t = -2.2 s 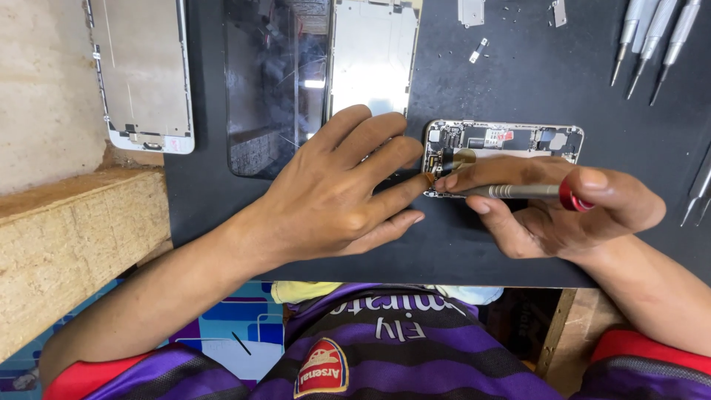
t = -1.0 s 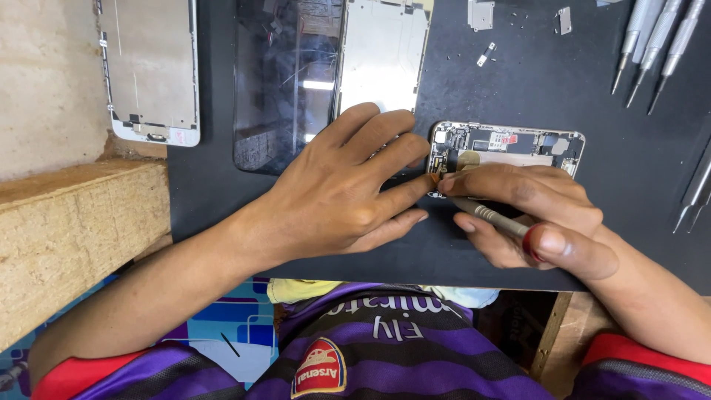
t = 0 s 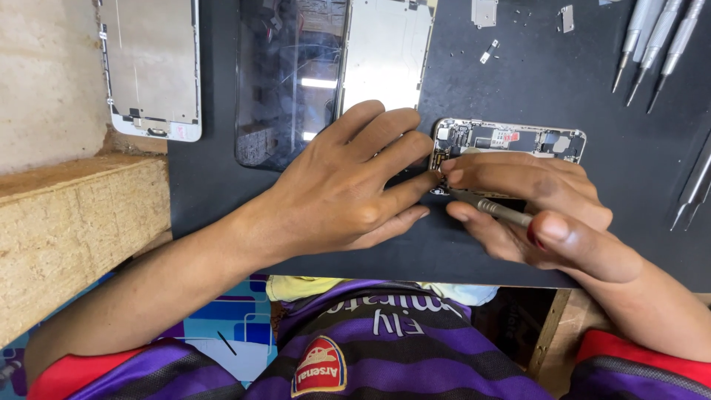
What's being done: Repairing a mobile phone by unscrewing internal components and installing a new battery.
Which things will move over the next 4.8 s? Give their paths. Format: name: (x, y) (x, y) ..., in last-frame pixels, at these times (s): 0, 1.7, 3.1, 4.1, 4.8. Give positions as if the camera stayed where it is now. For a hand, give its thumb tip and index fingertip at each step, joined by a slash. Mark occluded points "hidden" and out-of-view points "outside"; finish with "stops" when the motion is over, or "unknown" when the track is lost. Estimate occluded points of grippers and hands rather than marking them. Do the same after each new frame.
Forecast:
silver screwdriver with red cap: (497, 210) (544, 180) (507, 202) (544, 153) (527, 158)
left hand: (428, 204)/(429, 169) (436, 216)/(433, 173) (431, 220)/(425, 172) (462, 287)/(414, 181) (463, 267)/(423, 181)
right hand: (451, 202)/(472, 184) (613, 159)/(478, 175) (462, 197)/(540, 188) (509, 149)/(619, 157) (479, 172)/(533, 148)

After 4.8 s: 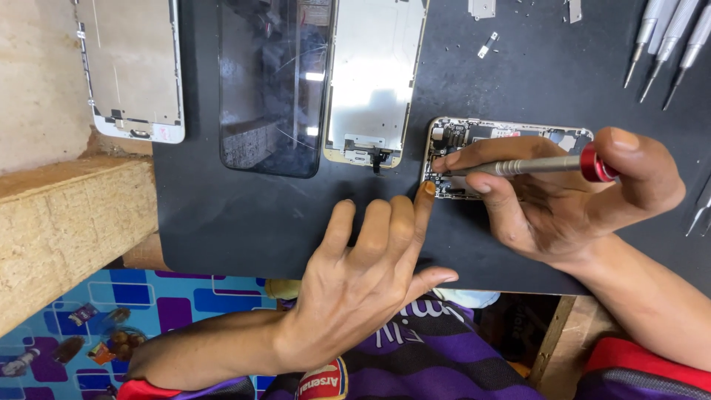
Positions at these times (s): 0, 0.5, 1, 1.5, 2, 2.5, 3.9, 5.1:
silver screwdriver with red cap: (528, 166) (659, 44) (567, 119) (669, 22) (613, 25) (598, 30) (537, 189) (478, 207)
left hand: (462, 275)/(419, 186) (458, 271)/(426, 194) (457, 268)/(428, 193) (456, 265)/(428, 193) (453, 260)/(429, 196) (451, 258)/(430, 196) (454, 249)/(425, 193) (449, 251)/(421, 196)
right hand: (478, 179)/(533, 155) (599, 47)/outside (584, 107)/(577, 115) (610, 23)/outside (567, 26)/outside (556, 36)/outside (532, 197)/(489, 188) (448, 200)/(525, 216)

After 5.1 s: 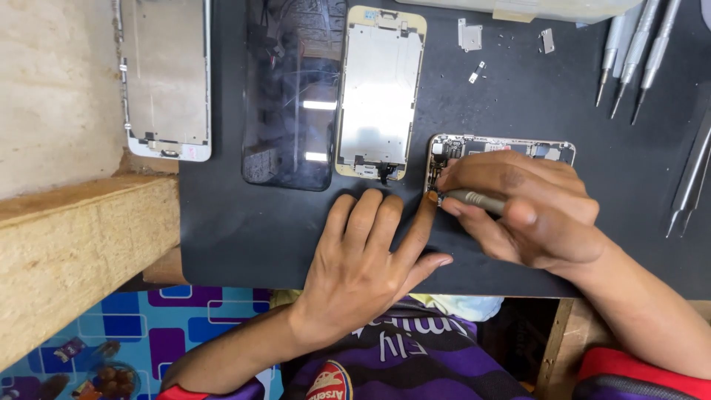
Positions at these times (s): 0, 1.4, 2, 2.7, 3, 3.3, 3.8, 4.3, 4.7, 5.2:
silver screwdriver with red cap: (480, 201) (487, 195) (475, 203) (478, 205) (484, 201) (484, 209) (574, 146) (569, 172) (559, 168) (581, 65)
left hand: (453, 253)/(425, 202) (456, 257)/(432, 203) (456, 258)/(430, 203) (456, 258)/(430, 203) (456, 260)/(431, 204) (456, 260)/(432, 204) (457, 262)/(438, 209) (458, 245)/(445, 199) (446, 226)/(442, 190) (437, 237)/(426, 187)
right hand: (452, 201)/(521, 198) (467, 193)/(512, 182) (452, 204)/(503, 204) (454, 205)/(513, 207) (456, 194)/(524, 200) (458, 199)/(517, 211) (536, 136)/(668, 121) (520, 171)/(630, 145) (512, 173)/(621, 134) (562, 58)/(652, 26)

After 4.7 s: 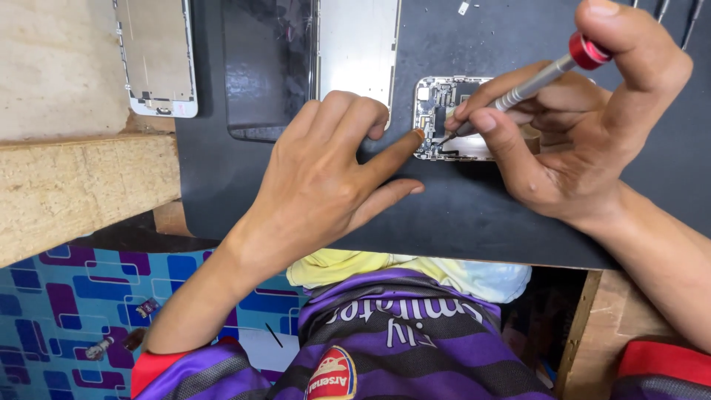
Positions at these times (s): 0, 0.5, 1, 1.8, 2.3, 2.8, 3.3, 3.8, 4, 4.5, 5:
silver screwdriver with red cap: (526, 90) outside outside outside outside (516, 138) (482, 128) (510, 141) (483, 149) (478, 151) (454, 152)
left hand: (423, 177)/(410, 135) (419, 192)/(394, 132) (424, 197)/(396, 127) (420, 193)/(404, 125) (420, 194)/(406, 127) (425, 210)/(398, 123) (424, 206)/(400, 119) (424, 200)/(396, 119) (421, 202)/(397, 118) (418, 203)/(391, 119) (420, 204)/(388, 120)
right hand: (482, 107)/(584, 30) outside outside outside outside (577, 114)/(463, 142) (459, 139)/(523, 110) (542, 134)/(473, 141) (494, 143)/(442, 141) (455, 159)/(457, 135) (422, 155)/(456, 132)

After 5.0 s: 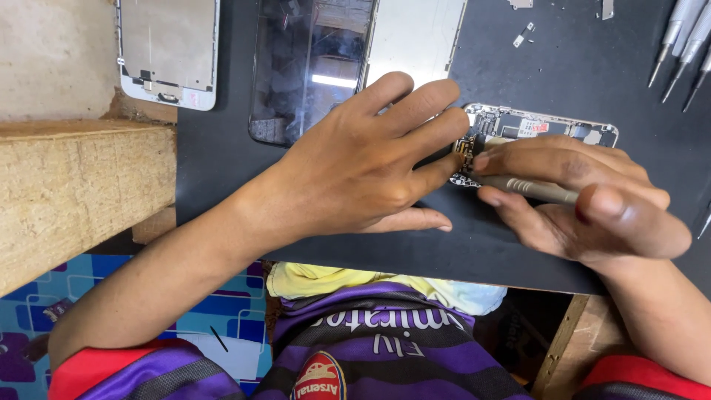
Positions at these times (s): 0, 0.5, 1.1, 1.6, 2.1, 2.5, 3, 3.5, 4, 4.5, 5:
silver screwdriver with red cap: (531, 189) (524, 185) (517, 187) (528, 185) (524, 175) (532, 180) (611, 144) (683, 12) (668, 11) (698, 11) outside
left hand: (453, 228)/(441, 141) (452, 226)/(454, 137) (454, 228)/(453, 141) (463, 228)/(457, 148) (469, 228)/(468, 153) (479, 231)/(470, 155) (471, 235)/(490, 154) (465, 246)/(478, 166) (466, 243)/(472, 165) (460, 242)/(474, 168) (456, 248)/(473, 175)
right hand: (481, 184)/(549, 172) (483, 186)/(545, 180) (479, 186)/(483, 166) (483, 183)/(540, 180) (488, 184)/(555, 167) (502, 170)/(509, 181) (549, 152)/(548, 138) (643, 16)/outside (636, 12)/outside (652, 15)/outside (692, 17)/outside

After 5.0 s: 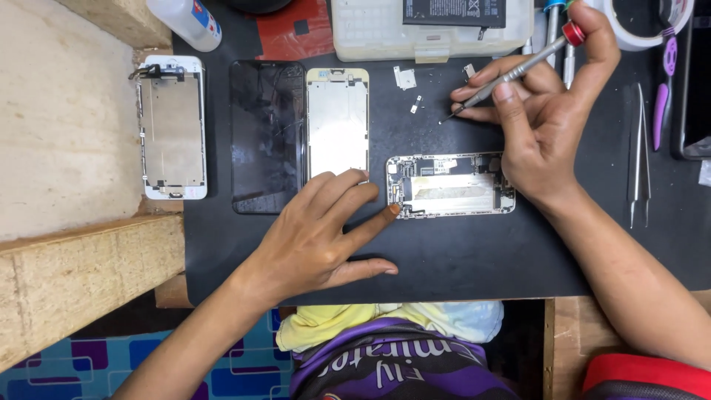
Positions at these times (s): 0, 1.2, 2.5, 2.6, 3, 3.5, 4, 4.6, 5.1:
silver screwdriver with red cap: (517, 73) (452, 179) (448, 179) (448, 179) (448, 199) (418, 202) (408, 202) (422, 208) (460, 179)
left hand: (401, 271)/(393, 211) (398, 265)/(385, 199) (397, 262)/(383, 198) (397, 262)/(383, 197) (395, 260)/(381, 196) (395, 260)/(382, 195) (395, 261)/(381, 197) stops
right hand: (501, 82)/(572, 19) (439, 192)/(476, 154) (436, 192)/(472, 158) (435, 192)/(471, 158) (441, 207)/(456, 193) (408, 208)/(431, 193) (401, 207)/(423, 199) (411, 208)/(444, 202) (434, 185)/(495, 158)

